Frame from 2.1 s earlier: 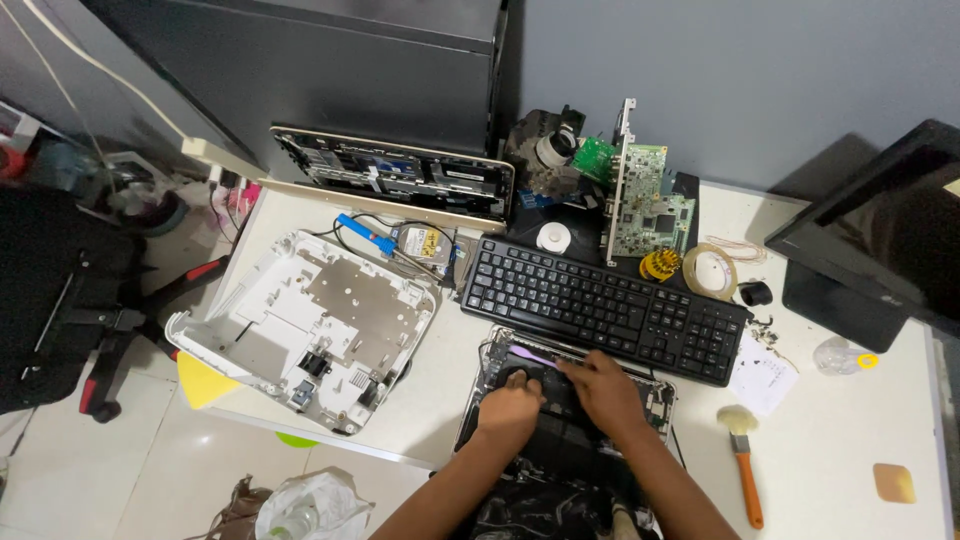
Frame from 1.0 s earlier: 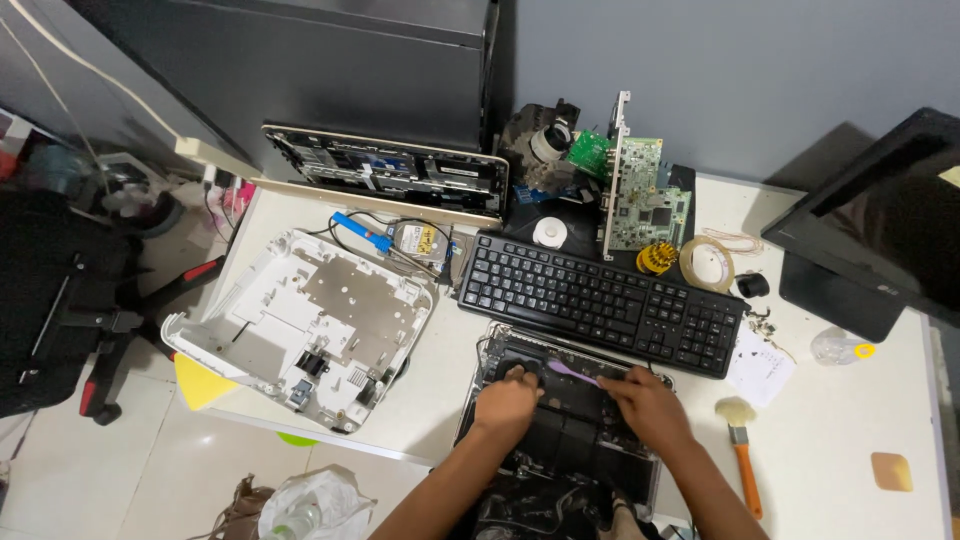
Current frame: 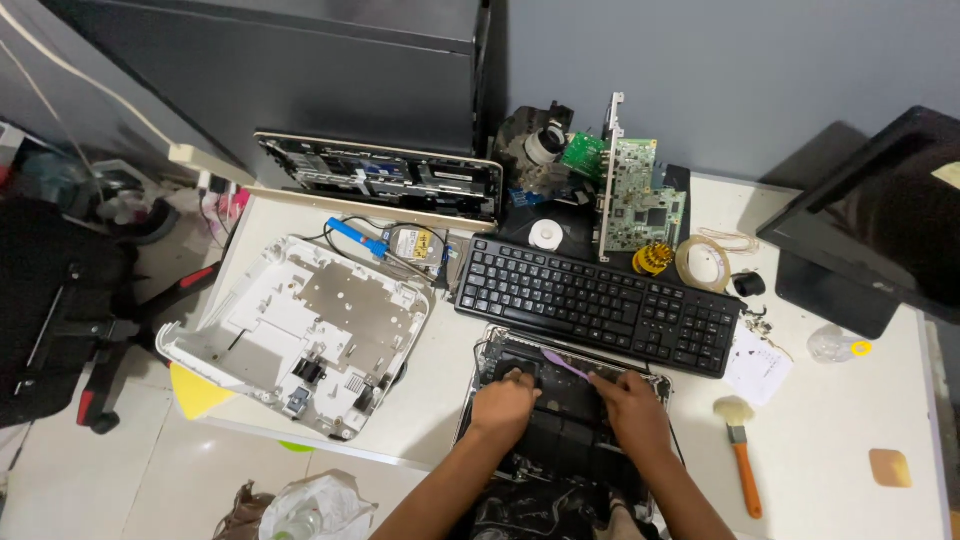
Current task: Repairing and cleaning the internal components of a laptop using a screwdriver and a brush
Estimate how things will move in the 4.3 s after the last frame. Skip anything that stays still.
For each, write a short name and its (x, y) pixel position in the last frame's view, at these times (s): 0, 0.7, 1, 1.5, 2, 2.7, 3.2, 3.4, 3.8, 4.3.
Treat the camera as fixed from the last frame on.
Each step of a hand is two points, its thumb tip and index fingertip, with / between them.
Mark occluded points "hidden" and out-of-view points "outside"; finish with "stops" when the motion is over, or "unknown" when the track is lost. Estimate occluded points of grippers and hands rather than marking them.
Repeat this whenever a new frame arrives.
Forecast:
purple toothbrush: (582, 375) (574, 383) (584, 397) (544, 373) (549, 375) (636, 399) (539, 359) (546, 363) (580, 381) (550, 382)
left hand: (538, 393)/(524, 390) (534, 393)/(516, 382) (535, 395)/(520, 388) (532, 394)/(518, 391) (536, 396)/(523, 393) (530, 371)/(515, 368) (534, 406)/(520, 404) (529, 401)/(514, 397) stops
right hand: (604, 395)/(591, 375) (593, 400)/(583, 388) (600, 415)/(588, 399) (561, 387)/(551, 382) (565, 392)/(554, 374) (657, 422)/(646, 400) (562, 371)/(544, 358) (564, 378)/(550, 361) (596, 398)/(585, 378) (573, 403)/(560, 381)

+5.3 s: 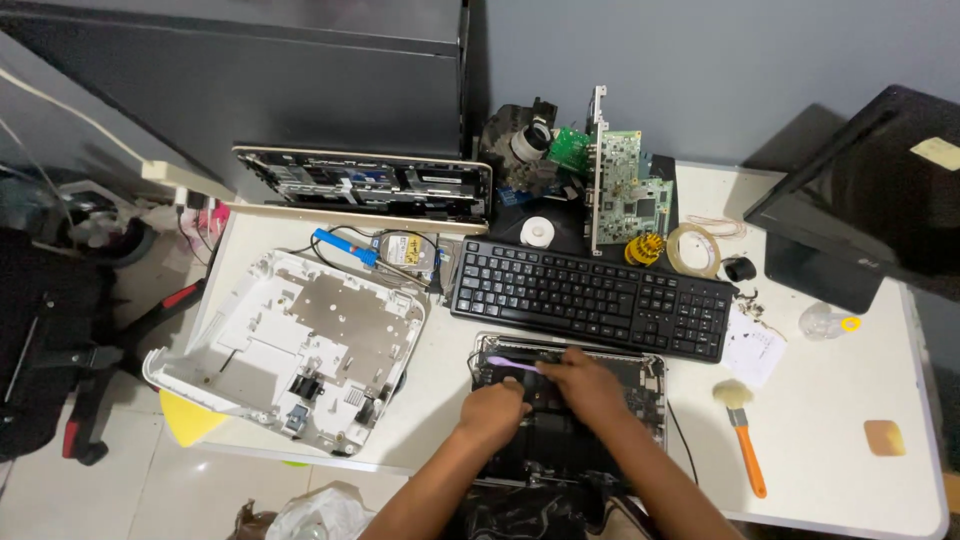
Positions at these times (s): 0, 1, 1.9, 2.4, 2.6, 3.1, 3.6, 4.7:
purple toothbrush: (534, 368) (569, 379) (552, 360) (576, 363) (539, 353) (534, 350) (555, 357) (603, 391)
left hand: (527, 407)/(509, 396) (525, 414)/(512, 406) (517, 415)/(512, 409) (529, 405)/(515, 395) (531, 410)/(517, 400) (533, 421)/(517, 410) (520, 406)/(511, 379) (528, 354)/(544, 369)
right hand: (549, 381)/(536, 366) (586, 389)/(573, 375) (568, 374)/(558, 358) (592, 375)/(580, 362) (555, 364)/(542, 352) (552, 361)/(537, 349) (566, 369)/(556, 356) (592, 412)/(581, 386)

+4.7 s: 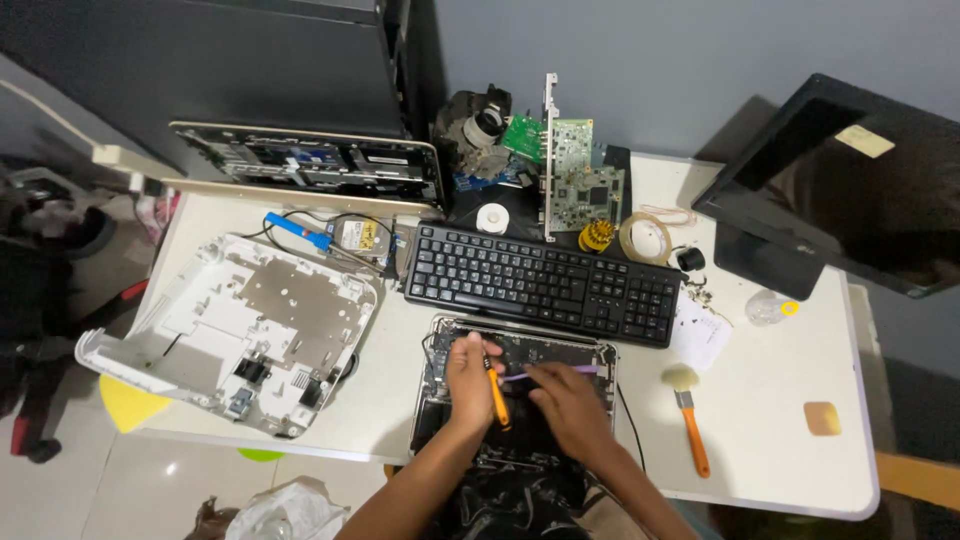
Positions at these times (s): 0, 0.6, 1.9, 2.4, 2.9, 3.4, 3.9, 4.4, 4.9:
orange and black screwdriver: (497, 393) (542, 378) (529, 404) (524, 391) (538, 386) (526, 373) (532, 358) (596, 340) (500, 342)
left hand: (473, 335)/(489, 349) (495, 337)/(510, 347) (512, 372)/(513, 378) (508, 368)/(509, 369) (515, 389)/(511, 380) (491, 409)/(489, 373) (494, 401)/(489, 357) (488, 398)/(472, 361) (470, 390)/(457, 353)
right hand: (535, 391)/(526, 367) (544, 388)/(532, 359) (533, 419)/(522, 396) (522, 402)/(515, 376) (531, 393)/(528, 364) (525, 380)/(522, 359) (534, 364)/(532, 345) (597, 345)/(619, 324) (502, 344)/(510, 317)

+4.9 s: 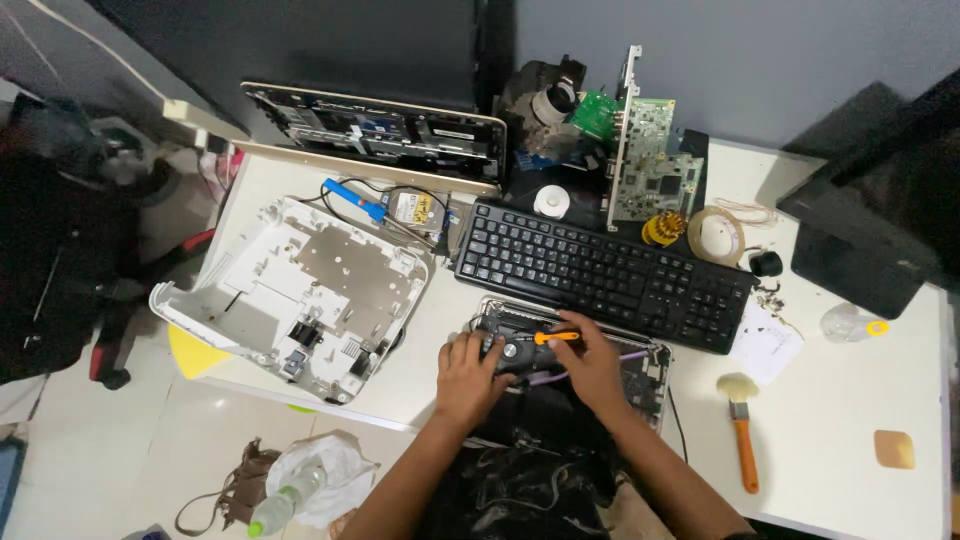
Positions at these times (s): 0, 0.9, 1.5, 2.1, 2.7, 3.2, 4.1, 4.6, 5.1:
orange and black screwdriver: (549, 337) (501, 319) (496, 315) (491, 311) (494, 321) (496, 330) stops
right hand: (551, 340)/(562, 312) (499, 325)/(491, 298) (477, 325)/(469, 307) (487, 321)/(480, 302) (483, 333)/(490, 322) (498, 339)/(504, 320) (501, 332)/(507, 319) (507, 332)/(508, 317) (498, 336)/(498, 320)

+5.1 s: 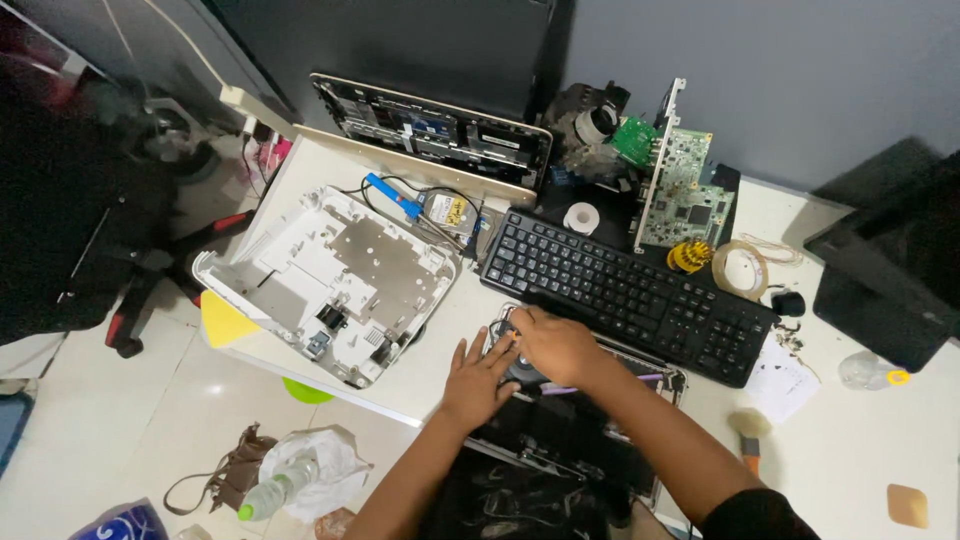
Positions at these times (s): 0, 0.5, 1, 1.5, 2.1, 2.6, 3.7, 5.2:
orange and black screwdriver: (517, 338) (513, 341) (509, 343) (509, 334) (637, 348) (682, 383) stops
left hand: (519, 388)/(516, 350) (518, 389)/(518, 346) (510, 391)/(518, 347) (509, 393)/(517, 349) (509, 389)/(518, 347) (511, 390)/(521, 348) (531, 342)/(531, 317) (522, 339)/(531, 326)
right hand: (519, 342)/(519, 327) (505, 340)/(525, 325) (503, 342)/(517, 344) (512, 354)/(505, 346) (672, 356)/(648, 362) (717, 398)/(689, 397) (711, 396)/(676, 394) (710, 395)/(676, 397)

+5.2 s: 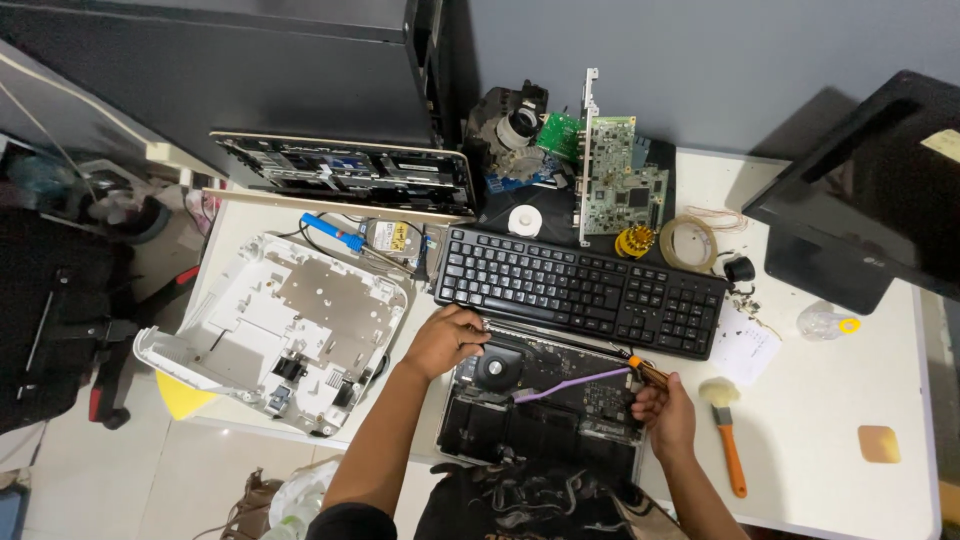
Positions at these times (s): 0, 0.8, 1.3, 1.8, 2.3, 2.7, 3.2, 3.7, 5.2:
orange and black screwdriver: (642, 366) (712, 361) (681, 384) (665, 373) (660, 369) (658, 350) (654, 354) stops
left hand: (484, 353)/(491, 338) (547, 396)/(530, 339) (563, 415)/(564, 357) stops
right hand: (677, 374)/(645, 380) (734, 377)/(718, 365) (680, 396)/(688, 381) (667, 383)/(668, 370) (657, 371)/(661, 370) (648, 350)/(659, 364) (659, 367)/(633, 362) (656, 361)/(645, 355) (651, 362)/(661, 366)

